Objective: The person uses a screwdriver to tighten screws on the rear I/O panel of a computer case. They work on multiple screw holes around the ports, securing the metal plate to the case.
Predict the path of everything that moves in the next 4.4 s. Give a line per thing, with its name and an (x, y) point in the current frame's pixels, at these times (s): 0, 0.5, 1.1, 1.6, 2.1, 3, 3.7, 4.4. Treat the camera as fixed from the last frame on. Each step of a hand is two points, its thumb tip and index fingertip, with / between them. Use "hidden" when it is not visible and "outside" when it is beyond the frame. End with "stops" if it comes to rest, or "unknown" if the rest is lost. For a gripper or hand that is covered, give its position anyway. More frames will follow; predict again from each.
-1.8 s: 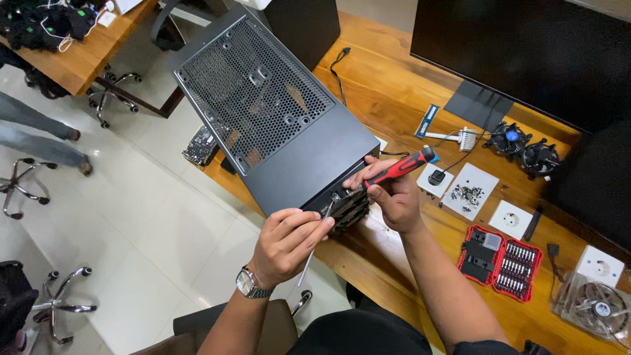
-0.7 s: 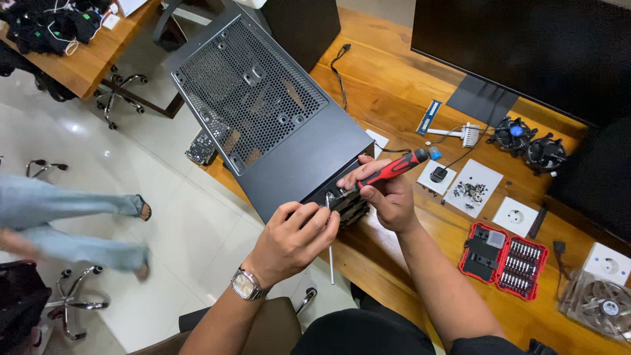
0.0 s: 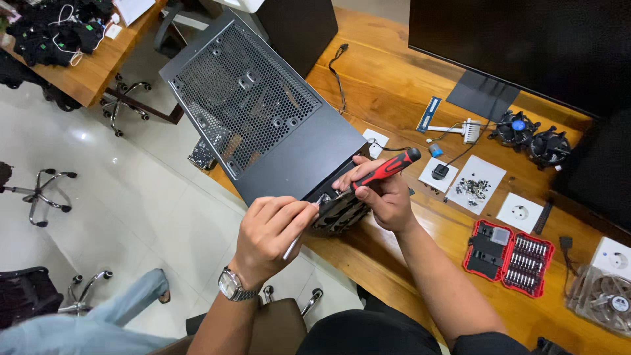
red and black screwdriver: (380, 173) (413, 151) (393, 176) (396, 168) (407, 183) (402, 183) (340, 194) (347, 200)
thin silver metal rod tool: (301, 232) (280, 243) (307, 238) (314, 169) (328, 244) (346, 229) (351, 235) (349, 238)
left hand: (312, 213)/(318, 210) (290, 233)/(294, 224) (313, 227)/(321, 215) (323, 182)/(316, 181) (324, 231)/(328, 226) (332, 219)/(336, 209) (331, 220)/(339, 214) (327, 213)/(328, 202)
right hand: (357, 190)/(355, 180) (415, 151)/(401, 151) (362, 189)/(360, 179) (371, 180)/(367, 170) (390, 191)/(383, 184) (379, 192)/(377, 181) (322, 202)/(316, 193) (322, 213)/(321, 203)

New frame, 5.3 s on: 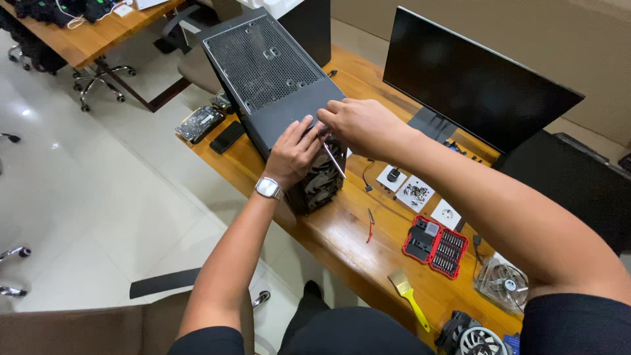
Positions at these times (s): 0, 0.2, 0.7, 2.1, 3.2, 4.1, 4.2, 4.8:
right hand: (335, 131)/(332, 124) (329, 129)/(338, 126) (330, 126)/(323, 116) (326, 128)/(322, 123) (320, 119)/(327, 126) (319, 124)/(332, 120) (320, 134)/(324, 118) (318, 121)/(333, 118)

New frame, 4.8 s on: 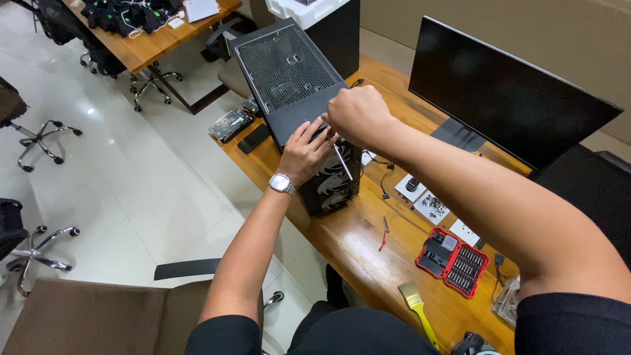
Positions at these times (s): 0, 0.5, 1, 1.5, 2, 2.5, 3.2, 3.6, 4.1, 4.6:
right hand: (331, 121)/(346, 119) (330, 127)/(337, 116) (332, 126)/(324, 119) (333, 113)/(342, 115) (332, 131)/(334, 115) (330, 123)/(332, 123) (327, 122)/(339, 123) (331, 131)/(327, 128) (338, 123)/(340, 123) (334, 124)/(328, 121)

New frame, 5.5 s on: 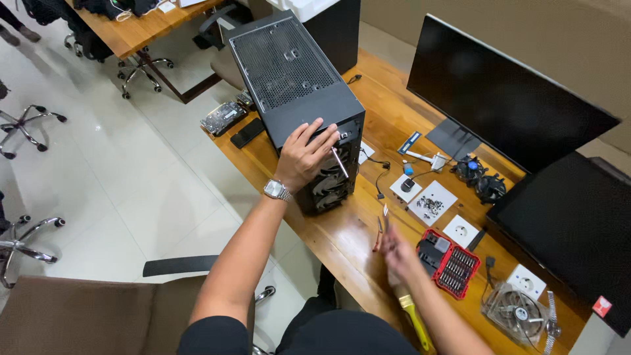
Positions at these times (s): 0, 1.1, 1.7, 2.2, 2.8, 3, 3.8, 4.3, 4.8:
red and black screwdriver: (388, 235) (378, 128) (361, 136) (361, 135) (366, 132) (368, 135) (360, 156) (355, 154) (355, 153)
thin silver metal rod tool: (338, 161) (296, 121) (300, 128) (304, 135) (290, 122) stops
left hand: (334, 149)/(341, 134) (317, 129)/(316, 125) (315, 128)/(319, 129) (316, 133)/(321, 133) (308, 125)/(312, 124) stops
right hand: (395, 211)/(388, 235) (371, 130)/(375, 122) (336, 144)/(347, 134) (336, 140)/(347, 133) (341, 138)/(351, 132) (342, 140)/(353, 133) (339, 153)/(346, 144) (335, 149)/(341, 140) (334, 149)/(340, 140)

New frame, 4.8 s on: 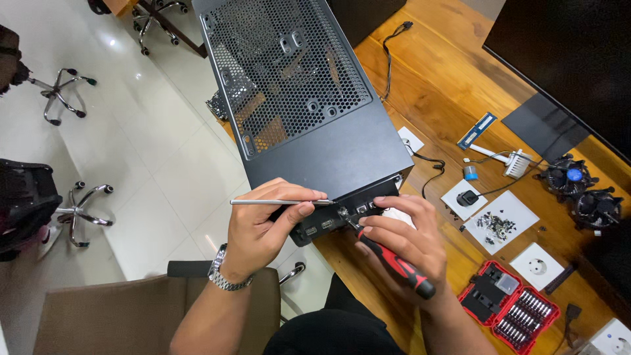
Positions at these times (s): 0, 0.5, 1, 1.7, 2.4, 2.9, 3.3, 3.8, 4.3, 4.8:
red and black screwdriver: (390, 258) (388, 260) (386, 263) (368, 277) (380, 266) (379, 265) (383, 268) (382, 264) (390, 257) (389, 258)
right hand: (355, 241)/(364, 233) (355, 238)/(363, 231) (355, 241)/(363, 234) (353, 246)/(354, 246) (347, 240)/(358, 233) (350, 236)/(359, 230) (348, 242)/(359, 237) (348, 241)/(358, 234) (357, 243)/(365, 233) (355, 244)/(362, 235)

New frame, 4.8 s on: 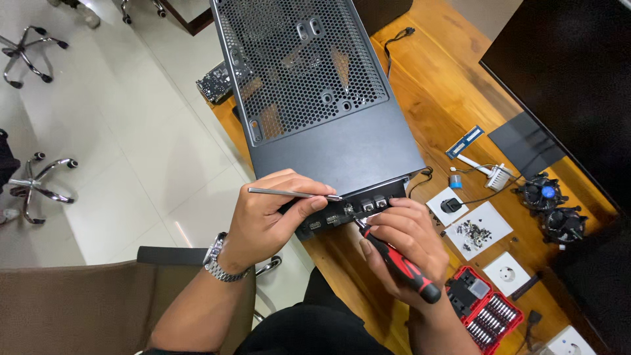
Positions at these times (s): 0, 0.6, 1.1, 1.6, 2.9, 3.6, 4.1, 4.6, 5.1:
red and black screwdriver: (395, 259) (396, 260) (421, 247) (433, 239) (402, 256) (396, 261) (401, 260) stops
thin silver metal rod tool: (294, 193) (296, 196) (302, 202) (305, 209) (298, 200) stops
left hand: (324, 198)/(330, 194) (324, 202)/(332, 197) (325, 207)/(333, 202) (329, 220)/(339, 215) (322, 209)/(331, 206) stops
right hand: (361, 243)/(370, 234) (361, 242)/(371, 235) (376, 236)/(387, 228) (398, 234)/(407, 223) (368, 240)/(379, 232) (362, 241)/(372, 236) stops

